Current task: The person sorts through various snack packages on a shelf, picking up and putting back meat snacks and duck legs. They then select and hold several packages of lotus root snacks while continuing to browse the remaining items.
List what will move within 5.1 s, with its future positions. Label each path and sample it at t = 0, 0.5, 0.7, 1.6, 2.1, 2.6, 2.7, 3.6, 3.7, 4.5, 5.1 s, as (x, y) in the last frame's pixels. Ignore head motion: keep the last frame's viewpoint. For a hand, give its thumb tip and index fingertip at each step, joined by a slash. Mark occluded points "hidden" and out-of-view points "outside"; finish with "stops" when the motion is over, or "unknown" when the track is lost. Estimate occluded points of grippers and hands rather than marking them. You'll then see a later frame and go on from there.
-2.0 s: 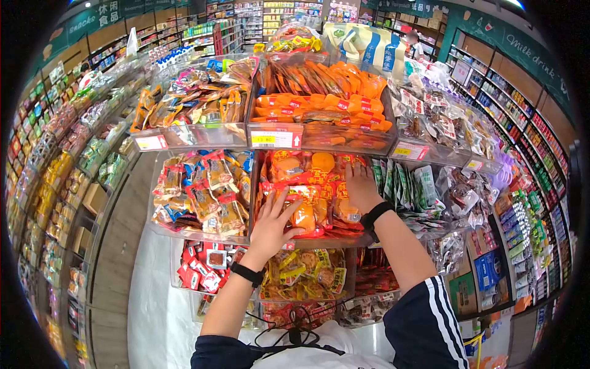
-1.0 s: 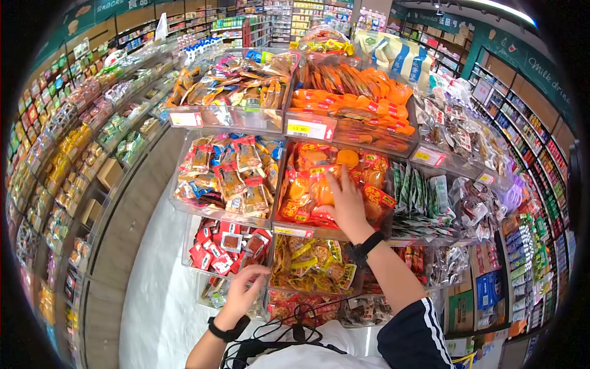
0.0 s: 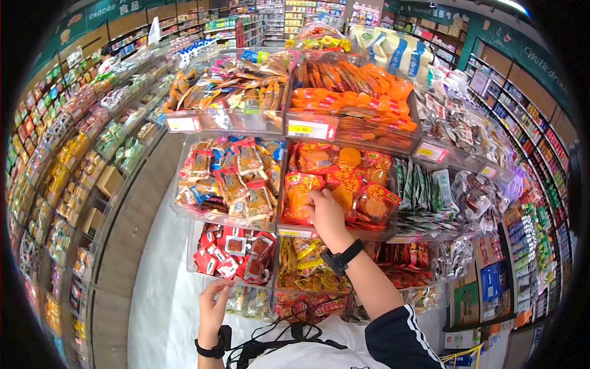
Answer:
red packet with round brown meat snack: (375, 205) (374, 202) (389, 179) (376, 198) stops
bunch of yellow lotus root packets: (301, 258) (301, 258) (301, 258) (301, 258) (301, 258) (299, 253) (297, 254) (324, 263) (331, 266) (319, 283) (254, 294)
left hand: (228, 289)/(232, 284) (226, 283)/(229, 280) (223, 282)/(227, 278) (231, 283)/(234, 279) (240, 287)/(244, 282) (270, 298)/(270, 287) (263, 305)/(262, 295) (261, 296)/(263, 288) (271, 293)/(273, 286) (312, 273)/(319, 273) (249, 288)/(257, 283)
right hand: (308, 207)/(313, 204) (379, 200)/(383, 188) (392, 182)/(398, 172) (368, 216)/(374, 213) (343, 250)/(347, 250) (280, 266)/(291, 244) (279, 269)/(290, 244) (331, 263)/(331, 251) (338, 268)/(337, 256) (335, 293)/(331, 278) (339, 286)/(336, 273)

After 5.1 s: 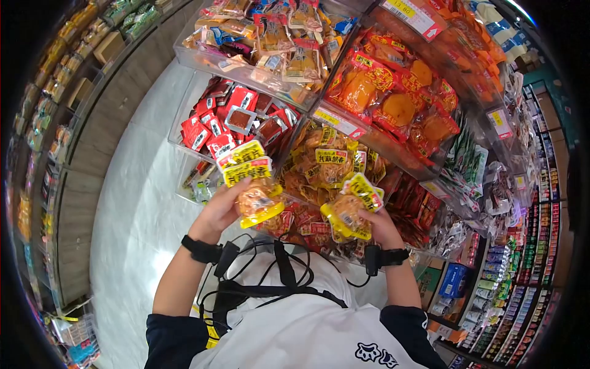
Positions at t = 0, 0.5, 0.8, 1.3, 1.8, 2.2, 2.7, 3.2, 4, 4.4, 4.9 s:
bunch of yellow lotus root packets: (253, 189) (277, 196) (292, 216) (298, 221) (231, 201) (197, 228) (192, 243) (189, 227) (187, 230) (190, 210) (200, 217)
yellow lotus root packet: hidden hidden hidden hidden hidden (318, 138) (320, 136) (341, 178) (319, 139) (335, 162) (321, 142)
left hand: (247, 178)/(258, 174) (266, 187)/(281, 180) (284, 206)/(299, 197) (282, 214)/(294, 204) (204, 201)/(215, 188) (158, 242)/(174, 219) (160, 267)/(174, 247) (152, 248)/(169, 225) (155, 252)/(168, 227) (155, 230)/(168, 204) (168, 234)/(181, 210)
right hand: (358, 212)/(356, 194) (370, 196)/(369, 176) (333, 193)/(329, 179) (310, 213)/(305, 190) (324, 189)/(319, 186) (303, 145)/(320, 138) (316, 135)/(319, 136) (356, 179)/(354, 178) (314, 131)/(325, 130) (344, 142)/(348, 138) (319, 147)/(321, 149)

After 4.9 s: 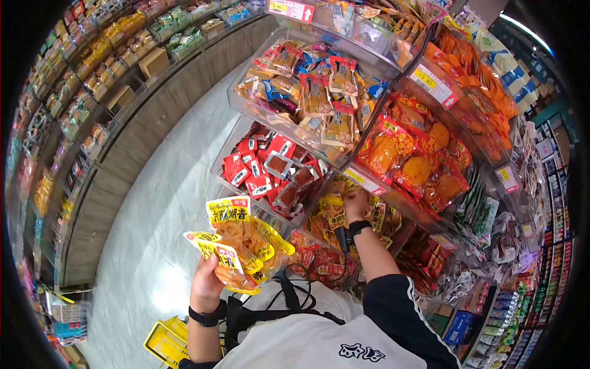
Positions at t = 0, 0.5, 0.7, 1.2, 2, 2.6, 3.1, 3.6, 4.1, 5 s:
bunch of yellow lotus root packets: (238, 246) (260, 243) (280, 242) (299, 239) (262, 243) (291, 240) (294, 240) (279, 241) (280, 244) (288, 251)
yellow lotus root packet: hidden hidden hidden (329, 228) (340, 194) (344, 195) hidden hidden hidden hidden
yellow lotus root packet: hidden hidden hidden hidden (260, 219) (296, 218) (350, 209) (342, 193) (338, 192) hidden
yellow lotus root packet: hidden hidden hidden hidden hidden hidden (302, 216) (283, 218) (286, 219) (345, 198)
left hand: (210, 256)/(222, 237) (233, 252)/(245, 233) (252, 245)/(264, 229) (293, 240)/(295, 226) (256, 243)/(259, 233) (279, 248)/(286, 234) (290, 244)/(292, 231) (274, 245)/(275, 232) (275, 247)/(278, 234) (286, 245)/(292, 235)
right hand: (344, 196)/(346, 198) (330, 219)/(324, 215) (316, 253)/(303, 240) (324, 244)/(322, 232) (347, 190)/(353, 196) (335, 226)/(324, 223) (361, 227)/(357, 221) (350, 199)/(351, 199) (341, 198)/(341, 206) (348, 204)/(352, 211)

